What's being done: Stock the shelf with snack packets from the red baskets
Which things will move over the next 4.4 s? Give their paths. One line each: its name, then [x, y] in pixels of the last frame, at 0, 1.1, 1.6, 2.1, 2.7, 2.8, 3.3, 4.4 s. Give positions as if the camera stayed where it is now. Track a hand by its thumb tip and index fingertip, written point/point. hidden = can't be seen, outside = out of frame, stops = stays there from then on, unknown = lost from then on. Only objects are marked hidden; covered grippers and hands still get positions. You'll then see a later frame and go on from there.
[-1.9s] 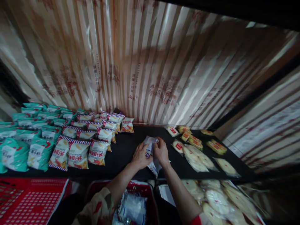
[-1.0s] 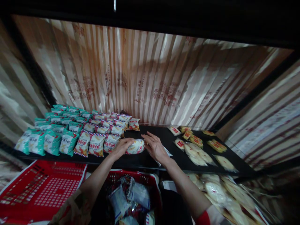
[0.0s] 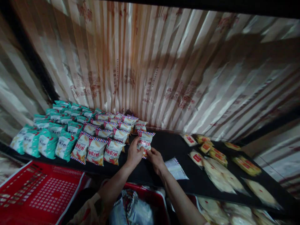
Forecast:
white snack packet with striped edges: [145, 142] [140, 128] [139, 131] stops
white snack packet with striped edges: [175, 169] [175, 169] [175, 169] [170, 177] [153, 189] [148, 187] [144, 169] [139, 139]
left hand: [141, 147]/[141, 137] [137, 143]/[139, 135] [146, 155]/[150, 145] [158, 190]/[166, 175] [149, 183]/[148, 175] [146, 179]/[143, 172] [141, 165]/[142, 154] [132, 158]/[137, 147]
right hand: [146, 149]/[144, 148] [144, 136]/[145, 131] [163, 145]/[163, 141] [180, 173]/[177, 172] [163, 186]/[155, 182] [152, 197]/[149, 182] [145, 174]/[145, 166] [140, 144]/[144, 139]

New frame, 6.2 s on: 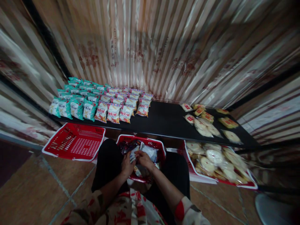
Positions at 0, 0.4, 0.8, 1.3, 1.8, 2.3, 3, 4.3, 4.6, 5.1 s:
white snack packet with striped edges: [134, 154] [135, 151] [139, 143] [145, 131] [147, 117] [144, 114] [143, 114] stops
white snack packet with striped edges: hidden hidden hidden hidden hidden hidden hidden [149, 158] [145, 155] [141, 146]
left hand: [134, 161]/[132, 152] [135, 151]/[134, 146] [140, 137]/[139, 137] [145, 125]/[143, 124] [142, 122]/[141, 117] [139, 122]/[140, 114] [139, 123]/[140, 115] [149, 159]/[149, 158] [141, 149]/[141, 149] [138, 140]/[140, 139]
right hand: [136, 154]/[134, 154] [141, 153]/[138, 146] [145, 147]/[142, 143] [150, 134]/[148, 132] [150, 118]/[149, 119] [146, 115]/[147, 114] [145, 117]/[148, 113] [157, 157]/[153, 154] [151, 155]/[148, 150] [146, 152]/[146, 142]

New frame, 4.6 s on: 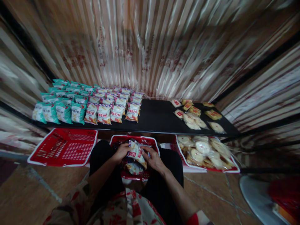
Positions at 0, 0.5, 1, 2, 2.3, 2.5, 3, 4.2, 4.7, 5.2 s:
white snack packet with striped edges: [133, 112] [133, 112] [133, 112] [133, 112] [133, 112] [133, 112] [136, 108] [136, 105] stops
white snack packet with striped edges: [137, 153] [132, 145] [133, 137] [131, 115] stops
left hand: [133, 147]/[134, 147] [129, 139]/[131, 138] [127, 123]/[131, 127] [125, 126]/[127, 120] [128, 124]/[131, 118] [129, 122]/[133, 118] stops
right hand: [143, 153]/[140, 148] [137, 150]/[137, 140] [133, 142]/[135, 135] [133, 119]/[135, 115] [134, 119]/[136, 116] [143, 113]/[143, 111] [141, 104]/[140, 103] [143, 98]/[142, 99] [141, 97]/[141, 98] [143, 101]/[142, 104]

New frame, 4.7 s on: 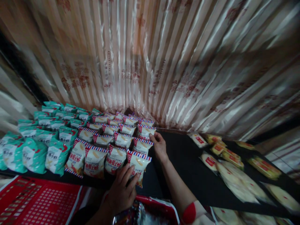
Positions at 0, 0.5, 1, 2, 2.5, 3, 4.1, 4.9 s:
white snack packet with striped edges: [137, 166] [138, 166] [137, 165] [139, 159] [136, 162] stops
left hand: [131, 185]/[139, 175] [130, 185]/[138, 175] [130, 185]/[139, 173] [127, 189]/[133, 174] [82, 207]/[87, 188] [84, 198]/[89, 181] [91, 186]/[89, 172] [94, 185]/[92, 172]
right hand: [150, 136]/[150, 134] [154, 142]/[151, 144] [148, 148]/[149, 146] [139, 173]/[143, 163] [121, 203]/[119, 191] [108, 189]/[104, 178] [109, 171]/[105, 164] [108, 174]/[105, 167]

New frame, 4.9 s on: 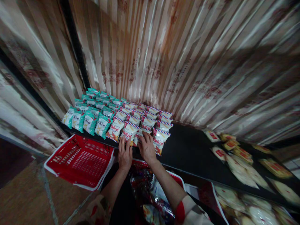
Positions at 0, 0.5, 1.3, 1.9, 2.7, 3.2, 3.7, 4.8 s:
white snack packet with striped edges: hidden hidden hidden [163, 190] [157, 198] [159, 197] [169, 191] [160, 179]
left hand: [131, 147]/[130, 138] [132, 148]/[133, 139] [137, 153]/[140, 145] [145, 187]/[149, 186] [147, 213]/[151, 204] [152, 208]/[157, 195] [159, 194]/[163, 179] [152, 186]/[148, 188]
right hand: [141, 142]/[138, 137] [142, 143]/[140, 138] [162, 154]/[160, 145] [168, 201]/[164, 194] [170, 201]/[164, 198] [164, 210]/[163, 190] [174, 198]/[170, 187] [172, 194]/[169, 185]

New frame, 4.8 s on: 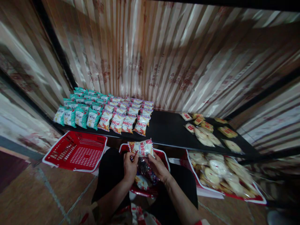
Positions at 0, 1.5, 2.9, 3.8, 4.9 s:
white snack packet with striped edges: [142, 149] [142, 128] [141, 125] [142, 124] [144, 125]
left hand: [136, 155]/[135, 157] [133, 140]/[134, 134] [129, 138]/[132, 132] [137, 136]/[137, 129] [142, 132]/[145, 128]
right hand: [149, 155]/[149, 151] [143, 132]/[146, 126] [142, 128]/[144, 125] [144, 127]/[147, 123] [157, 106]/[156, 106]

